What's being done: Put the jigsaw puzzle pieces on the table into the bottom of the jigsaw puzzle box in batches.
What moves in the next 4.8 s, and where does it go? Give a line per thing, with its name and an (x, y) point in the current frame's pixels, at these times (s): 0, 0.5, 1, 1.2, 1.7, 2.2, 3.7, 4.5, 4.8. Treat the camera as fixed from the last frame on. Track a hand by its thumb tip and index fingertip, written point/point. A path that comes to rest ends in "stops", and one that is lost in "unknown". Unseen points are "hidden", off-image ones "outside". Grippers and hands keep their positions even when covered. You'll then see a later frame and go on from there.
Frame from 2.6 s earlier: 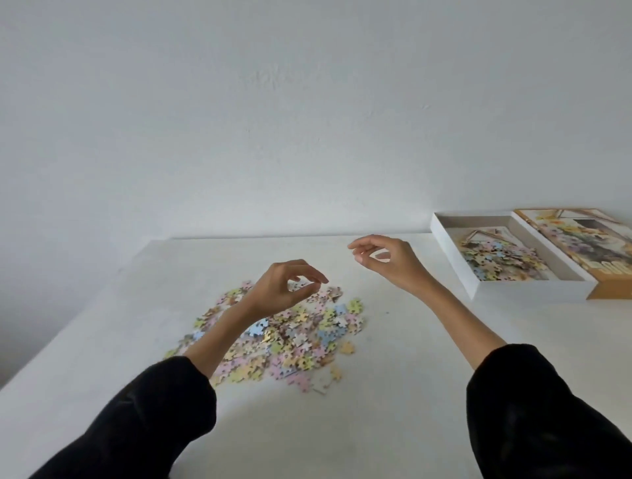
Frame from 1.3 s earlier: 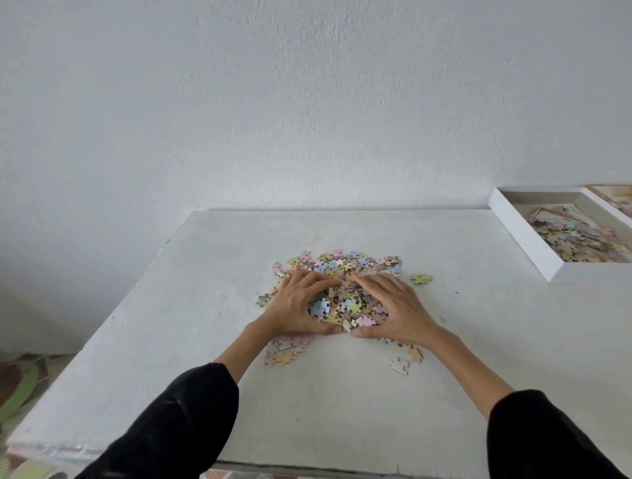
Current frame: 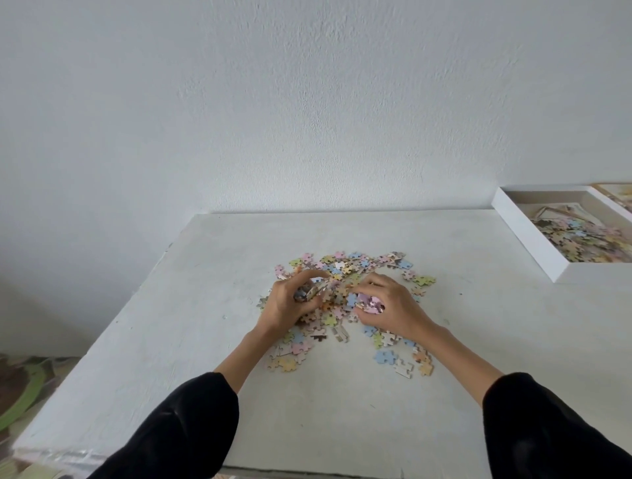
pile of jigsaw puzzle pieces: (341, 306) (341, 306) (341, 306) (341, 306) (341, 306) (341, 306) (341, 306) (345, 293) (342, 295)
handful of puzzle pieces: (309, 290) (320, 280) (397, 234) (455, 216) (579, 202) (596, 235) hidden hidden hidden
handful of puzzle pieces: (367, 302) (394, 266) (477, 210) (533, 192) (624, 173) (604, 198) hidden hidden hidden
left hand: (327, 293)/(327, 276) (339, 280)/(343, 269) (418, 236)/(426, 225) (473, 218)/(486, 208) (601, 204)/(604, 196) (627, 241)/(619, 236) (369, 288)/(361, 281) (340, 308)/(323, 265) (300, 306)/(270, 269)
right hand: (352, 309)/(346, 289) (379, 276)/(373, 258) (461, 221)/(457, 206) (514, 202)/(510, 189) (607, 184)/(598, 169) (597, 202)/(587, 192) (405, 291)/(396, 272) (371, 317)/(373, 268) (406, 299)/(406, 261)

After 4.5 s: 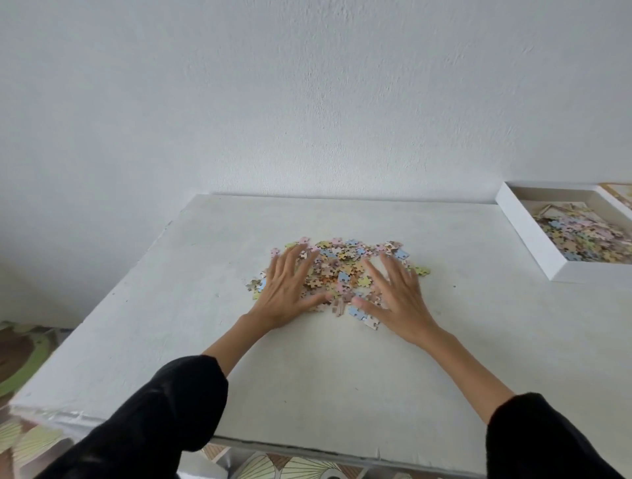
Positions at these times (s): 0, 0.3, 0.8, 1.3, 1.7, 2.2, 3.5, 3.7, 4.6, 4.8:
handful of puzzle pieces: hidden hidden hidden (321, 293) (321, 270) (409, 224) (603, 241) hidden hidden hidden
handful of puzzle pieces: hidden hidden hidden (372, 288) (389, 263) (497, 198) outside hidden hidden hidden
left hand: (331, 291)/(318, 248) (291, 287)/(265, 250) (338, 319)/(329, 251) (334, 300)/(328, 288) (342, 275)/(338, 267) (435, 228)/(428, 219) outside/(619, 243) (625, 227)/(615, 227) (352, 249)/(352, 249) (329, 270)/(330, 270)
right hand: (360, 302)/(367, 254) (397, 286)/(402, 249) (358, 325)/(360, 260) (355, 293)/(357, 279) (371, 266)/(364, 260) (461, 201)/(456, 201) (602, 203)/(591, 203) (598, 192)/(584, 196) (386, 242)/(380, 235) (373, 258)/(367, 251)

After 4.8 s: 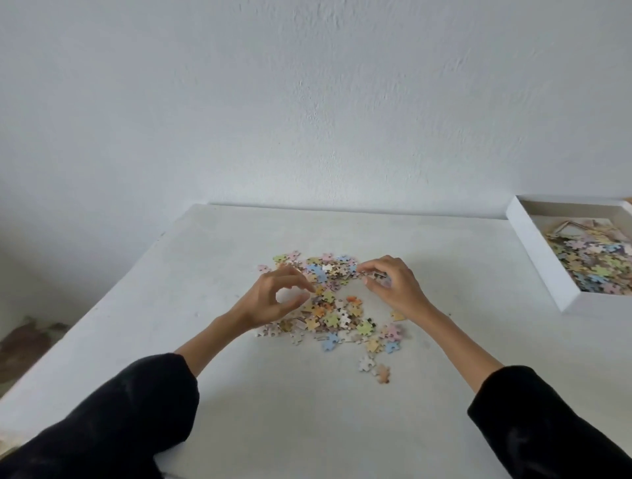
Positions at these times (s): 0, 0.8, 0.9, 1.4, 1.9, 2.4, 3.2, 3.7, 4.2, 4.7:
handful of puzzle pieces: hidden hidden hidden hidden hidden hidden hidden (307, 298) (298, 283) (328, 263)
handful of puzzle pieces: hidden hidden hidden hidden hidden hidden hidden (354, 301) (362, 276) (397, 248)
left hand: (311, 293)/(314, 291) (307, 262)/(313, 252) (312, 273)/(316, 256) (293, 356)/(295, 275) (320, 336)/(315, 256) (321, 336)/(317, 257) (319, 334)/(320, 257) (320, 311)/(324, 281) (314, 288)/(316, 276) (347, 267)/(349, 257)
right hand: (362, 280)/(356, 272) (329, 268)/(326, 250) (325, 278)/(323, 259) (357, 385)/(369, 298) (330, 343)/(342, 260) (337, 281)/(336, 252) (347, 343)/(341, 263) (339, 310)/(335, 285) (344, 281)/(343, 271) (379, 256)/(374, 248)

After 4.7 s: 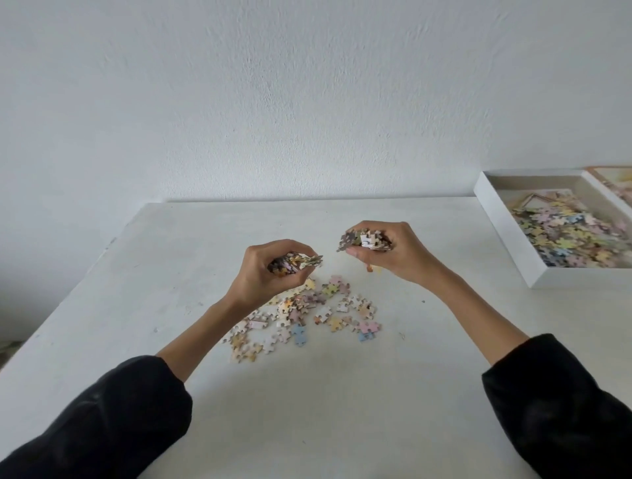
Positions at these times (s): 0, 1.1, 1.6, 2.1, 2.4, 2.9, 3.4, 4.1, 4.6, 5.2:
handful of puzzle pieces: (293, 263) (584, 225) hidden hidden hidden hidden hidden hidden hidden hidden
handful of puzzle pieces: (365, 240) (622, 184) hidden hidden hidden hidden hidden hidden hidden hidden
left hand: (314, 266)/(315, 254) (614, 233)/(613, 221) (578, 246)/(557, 219) (568, 235)/(545, 218) (554, 214)/(533, 190) (572, 227)/(538, 203) (560, 223)/(534, 199) (552, 227)/(527, 203) (568, 207)/(558, 194) (492, 225)/(499, 216)
right hand: (347, 250)/(343, 241) (602, 193)/(589, 182) (559, 210)/(551, 212) (575, 199)/(558, 203) (570, 204)/(554, 196) (571, 205)/(546, 200) (587, 214)/(570, 205) (574, 221)/(561, 205) (579, 198)/(566, 185) (506, 184)/(491, 170)

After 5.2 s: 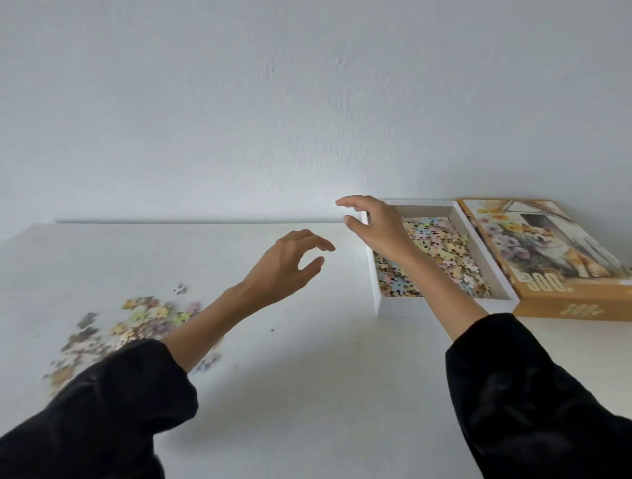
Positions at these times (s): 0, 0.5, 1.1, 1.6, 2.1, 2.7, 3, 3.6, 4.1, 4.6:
pile of jigsaw puzzle pieces: (133, 331) (133, 331) (149, 325) (148, 322) (151, 314) (160, 315) stops
handful of puzzle pieces: hidden hidden hidden hidden (119, 320) (108, 321) (121, 306) (307, 254) (420, 251) hidden
handful of puzzle pieces: hidden hidden hidden hidden (166, 316) (180, 299) (190, 271) (360, 224) (453, 228) hidden
left hand: (322, 256)/(332, 247) (129, 297)/(138, 281) (117, 347)/(122, 295) (113, 359)/(127, 281) (132, 329)/(145, 303) (120, 320)/(124, 316) (138, 304)/(138, 299) (320, 255)/(322, 252) (437, 256)/(430, 254) (418, 260)/(408, 238)
right hand: (344, 216)/(335, 202) (184, 289)/(181, 272) (118, 353)/(160, 289) (129, 356)/(160, 278) (141, 326)/(157, 309) (162, 307)/(157, 298) (173, 278)/(170, 269) (338, 228)/(337, 220) (435, 228)/(432, 224) (434, 239)/(422, 235)

